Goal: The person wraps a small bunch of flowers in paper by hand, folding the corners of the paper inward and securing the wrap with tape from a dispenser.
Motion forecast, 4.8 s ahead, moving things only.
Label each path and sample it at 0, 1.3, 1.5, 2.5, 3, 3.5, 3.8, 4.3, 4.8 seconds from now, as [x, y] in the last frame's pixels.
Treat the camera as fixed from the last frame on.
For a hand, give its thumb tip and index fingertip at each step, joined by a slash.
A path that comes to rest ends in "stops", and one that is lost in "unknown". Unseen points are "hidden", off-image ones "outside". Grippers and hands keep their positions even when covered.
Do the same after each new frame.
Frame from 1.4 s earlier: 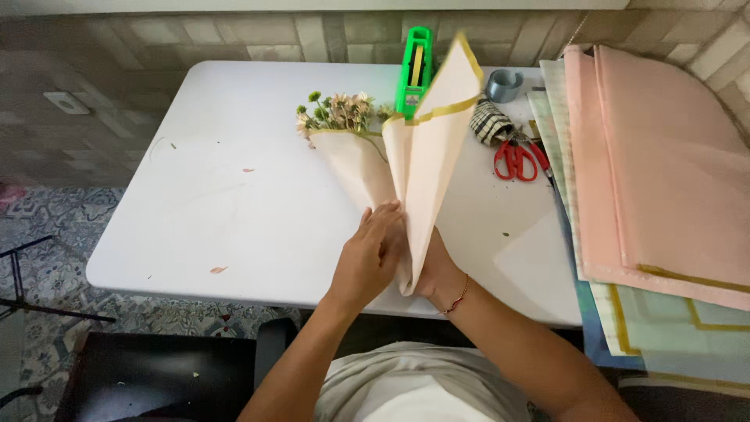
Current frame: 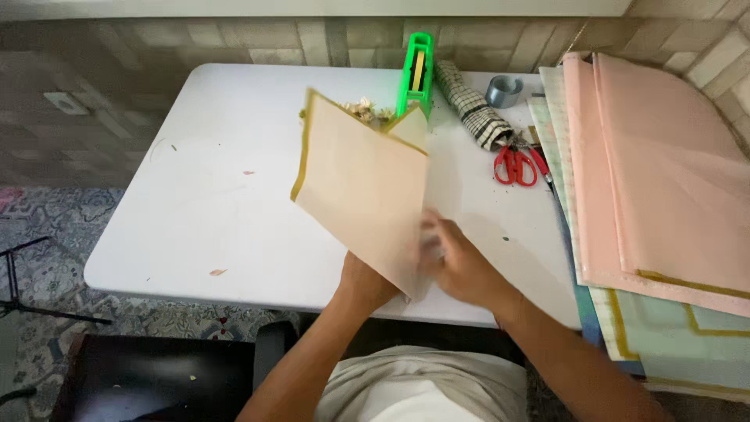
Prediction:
pink wrapping paper with gold border: [373, 199] [337, 212] [333, 217] [330, 212] [329, 198] [336, 199] [338, 198] [338, 193] [345, 193]
left hand: [401, 262]/[404, 226] [369, 213]/[374, 189] [347, 218]/[354, 195] [278, 171]/[296, 150] [369, 224]/[383, 201] [393, 234]/[406, 216] [391, 235]/[405, 212] [392, 234]/[404, 207] [390, 238]/[355, 204]
right hand: [409, 260]/[430, 212] [386, 277]/[372, 229] [376, 281]/[361, 235] [364, 288]/[352, 250] [363, 288]/[356, 255] [357, 294]/[352, 256] [375, 328]/[370, 281] [379, 264]/[408, 241] [389, 261]/[405, 261]

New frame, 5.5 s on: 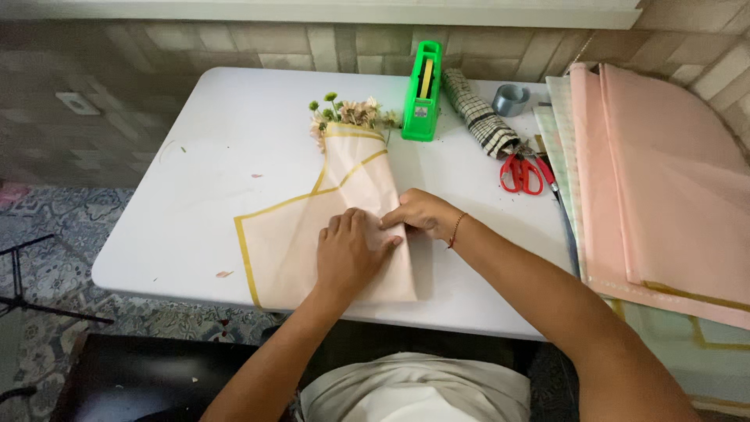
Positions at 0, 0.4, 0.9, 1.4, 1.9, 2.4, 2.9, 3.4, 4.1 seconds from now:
pink wrapping paper with gold border: [357, 199] [373, 183] [379, 155] [377, 153] [372, 159] [378, 178] [378, 200] stops
small bunch of pink and green flowers: [352, 114] [368, 82] [396, 21] [398, 15] [375, 37] [365, 46] [374, 101] [365, 115] [365, 115]
left hand: [395, 239]/[362, 220] [382, 221]/[367, 218] [387, 250]/[357, 211] [366, 217]/[365, 208] [371, 225]/[372, 211] [379, 239]/[374, 209] [382, 252]/[369, 218] [372, 252]/[353, 207] [372, 253]/[382, 216]
right hand: [379, 224]/[389, 220] [369, 211]/[373, 212] [371, 190]/[373, 187] [369, 187]/[369, 183] [401, 209]/[354, 195] [395, 182]/[403, 172] [382, 206]/[400, 188] [390, 206]/[421, 186] [420, 203]/[427, 201]

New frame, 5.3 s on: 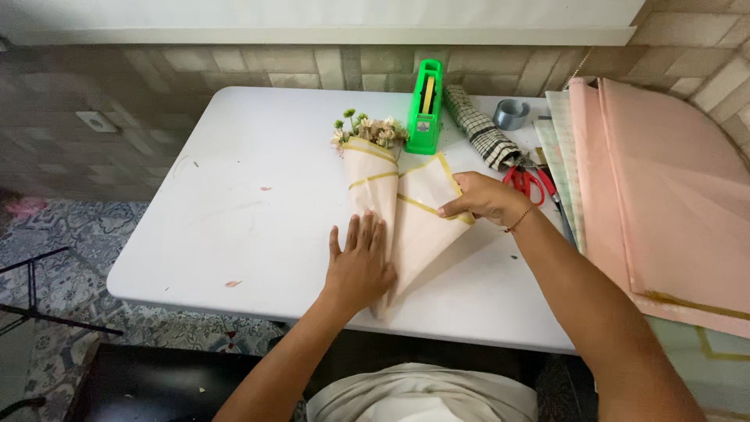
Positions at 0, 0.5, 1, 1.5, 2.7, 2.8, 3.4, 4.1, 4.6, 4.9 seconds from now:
left hand: [387, 269]/[381, 224] [388, 260]/[395, 232] [380, 259]/[384, 234] [365, 233]/[364, 217] [379, 214]/[353, 184] [379, 212]/[352, 182] [395, 254]/[396, 227] [395, 254]/[397, 225] [392, 251]/[402, 223] [390, 244]/[401, 219]
right hand: [436, 213]/[436, 198] [433, 217]/[435, 190] [398, 238]/[390, 195] [370, 238]/[352, 211] [383, 300]/[390, 288] [383, 302]/[388, 292] [402, 292]/[392, 293] [389, 308]/[395, 305] [391, 302]/[398, 287] [395, 266]/[422, 272]

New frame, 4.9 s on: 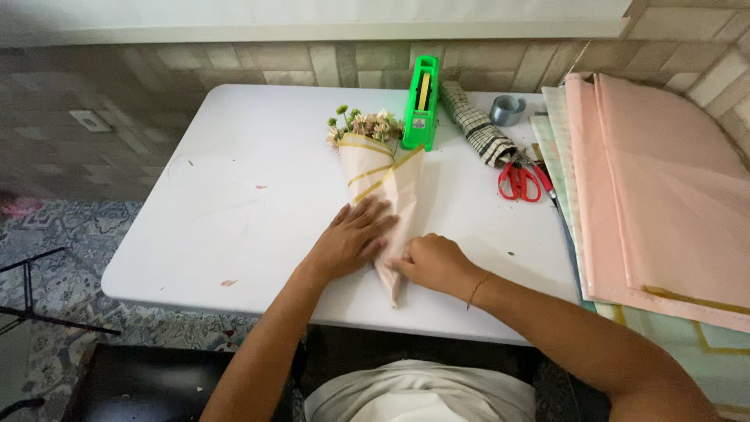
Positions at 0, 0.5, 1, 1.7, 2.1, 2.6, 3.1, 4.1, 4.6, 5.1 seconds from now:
left hand: [385, 242]/[395, 217] [386, 246]/[389, 211] [391, 256]/[388, 213] [393, 257]/[389, 213] [393, 257]/[390, 213] [393, 256]/[390, 211] [394, 258]/[390, 213] [375, 227]/[379, 210] [366, 236]/[379, 225] [378, 254]/[373, 240]
right hand: [389, 264]/[416, 270] [385, 278]/[388, 267] [412, 169]/[417, 173] [414, 101]/[419, 109] [421, 95]/[416, 100] [415, 119]/[415, 127] [415, 126]/[411, 131] [376, 243]/[375, 245] [379, 257]/[380, 258] [386, 255]/[382, 251]

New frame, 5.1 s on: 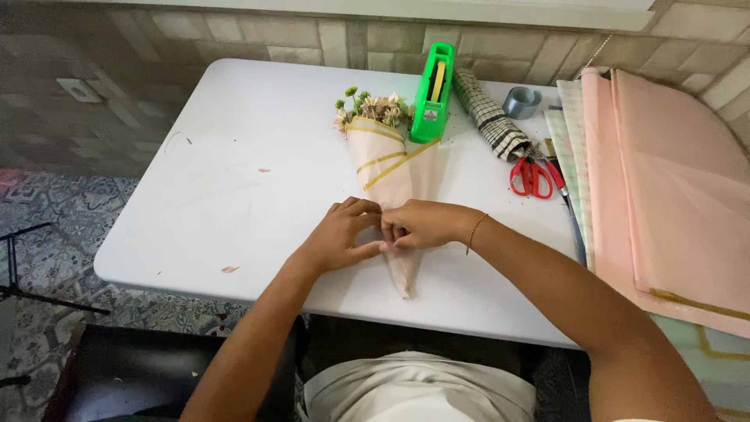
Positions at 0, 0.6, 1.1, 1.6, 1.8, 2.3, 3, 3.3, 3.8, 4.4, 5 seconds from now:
left hand: [389, 245]/[382, 230] [397, 259]/[388, 225] [390, 266]/[389, 224] [392, 273]/[389, 223] [393, 272]/[390, 226] [396, 252]/[391, 224] [400, 257]/[393, 220] [400, 260]/[395, 219] [412, 261]/[411, 218] stops
right hand: [396, 247]/[391, 243] [395, 254]/[396, 253] [397, 249]/[398, 246] [398, 257]/[396, 257] [398, 259]/[395, 256] [408, 254]/[400, 243] [419, 249]/[428, 234] [444, 147]/[442, 146] [431, 90]/[442, 99] [431, 103]/[431, 119] [425, 122]/[429, 131]

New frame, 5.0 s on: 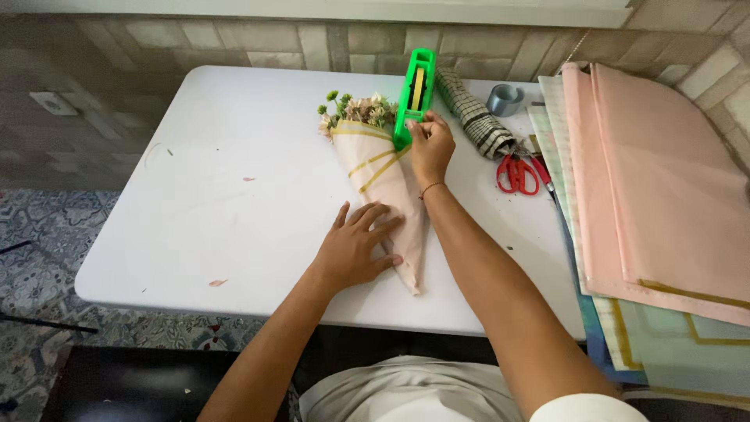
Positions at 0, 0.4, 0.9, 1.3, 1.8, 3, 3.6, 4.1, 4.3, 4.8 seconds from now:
pink wrapping paper with gold border: [389, 193] [394, 194] [394, 204] [397, 206] [398, 205] [394, 191] [383, 212] [379, 153] [383, 136] [376, 126]
small bunch of pink and green flowers: [357, 111] [357, 111] [357, 111] [357, 111] [357, 111] [361, 110] [358, 124] [375, 0] outside outside
left hand: [405, 262]/[402, 221] [406, 260]/[402, 222] [406, 259]/[402, 220] [405, 258]/[401, 222] [404, 256]/[404, 220] [378, 187]/[345, 189] [375, 217]/[371, 217] [361, 168]/[358, 146] [361, 154]/[356, 130] [341, 141]/[335, 125]
right hand: [411, 123]/[414, 132] [369, 168]/[372, 171] [366, 202]/[365, 204] [367, 205]/[365, 206] [370, 206]/[365, 174] [412, 180]/[417, 190] [386, 232]/[387, 212] [376, 185]/[380, 151] [379, 161]/[378, 124] [382, 153]/[380, 99]

